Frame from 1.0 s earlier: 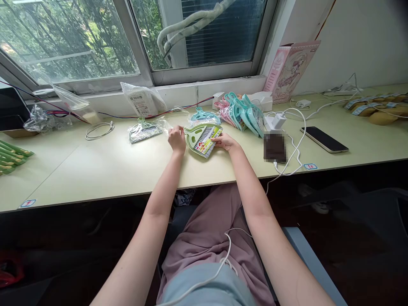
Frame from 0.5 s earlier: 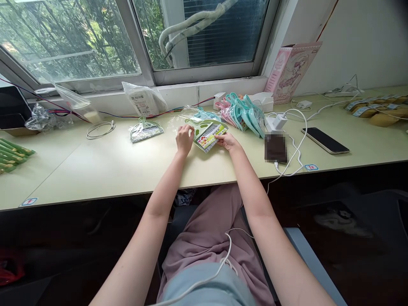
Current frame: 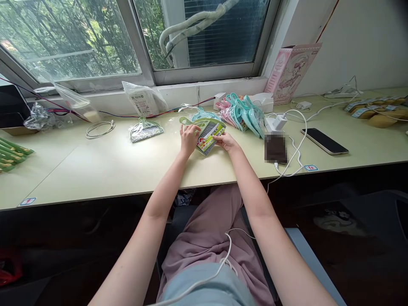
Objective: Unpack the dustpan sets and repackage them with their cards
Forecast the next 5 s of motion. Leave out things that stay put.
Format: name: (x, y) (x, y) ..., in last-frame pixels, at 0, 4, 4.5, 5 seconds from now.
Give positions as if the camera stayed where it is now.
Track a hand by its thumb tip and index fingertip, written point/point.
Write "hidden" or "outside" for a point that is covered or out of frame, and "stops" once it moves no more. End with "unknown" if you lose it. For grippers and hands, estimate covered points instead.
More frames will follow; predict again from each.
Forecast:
green dustpan and brush set with card in clear plastic bag: (207, 134) (189, 144) (188, 144) (208, 124)
right hand: (211, 137)/(214, 133) (199, 136)/(196, 133) (196, 135)/(195, 130) (216, 121)/(214, 117)

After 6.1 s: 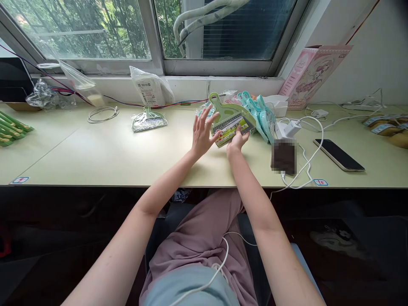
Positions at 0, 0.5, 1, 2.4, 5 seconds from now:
green dustpan and brush set with card in clear plastic bag: (229, 121) (220, 120) (222, 121) (233, 123) (190, 149)
left hand: (223, 132)/(218, 115) (217, 136)/(226, 128) (215, 134)/(220, 126) (221, 135)/(213, 131) (211, 141)/(209, 125)
right hand: (239, 125)/(243, 120) (228, 124)/(233, 120) (229, 124)/(234, 120) (242, 130)/(246, 127) (196, 138)/(195, 133)

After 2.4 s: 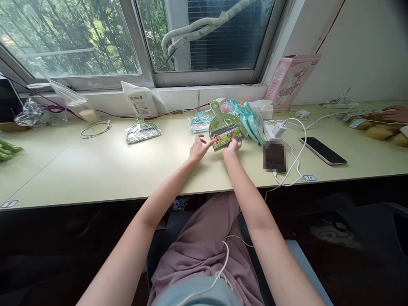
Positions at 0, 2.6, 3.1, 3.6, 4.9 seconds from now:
green dustpan and brush set with card in clear plastic bag: (225, 128) (186, 157) (199, 137) (218, 128) (218, 132)
left hand: (214, 140)/(207, 137) (206, 148)/(202, 132) (204, 131)/(208, 131) (211, 134)/(206, 126) (212, 146)/(210, 136)
right hand: (234, 134)/(238, 131) (191, 146)/(189, 141) (208, 132)/(210, 129) (226, 134)/(229, 130) unknown

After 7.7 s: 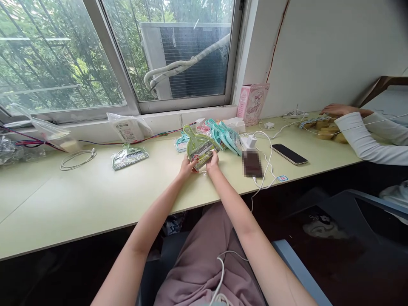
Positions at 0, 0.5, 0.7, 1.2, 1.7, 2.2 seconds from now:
green dustpan and brush set with card in clear plastic bag: (201, 149) (179, 147) (185, 149) stops
left hand: (200, 160)/(194, 154) (174, 157)/(172, 154) (175, 158)/(173, 156) (176, 160)/(174, 159) (177, 161)/(174, 161) (179, 161)/(177, 161)
right hand: (212, 151)/(209, 149) (210, 152)/(209, 146) (204, 155)/(200, 146) (200, 150)/(200, 152) stops

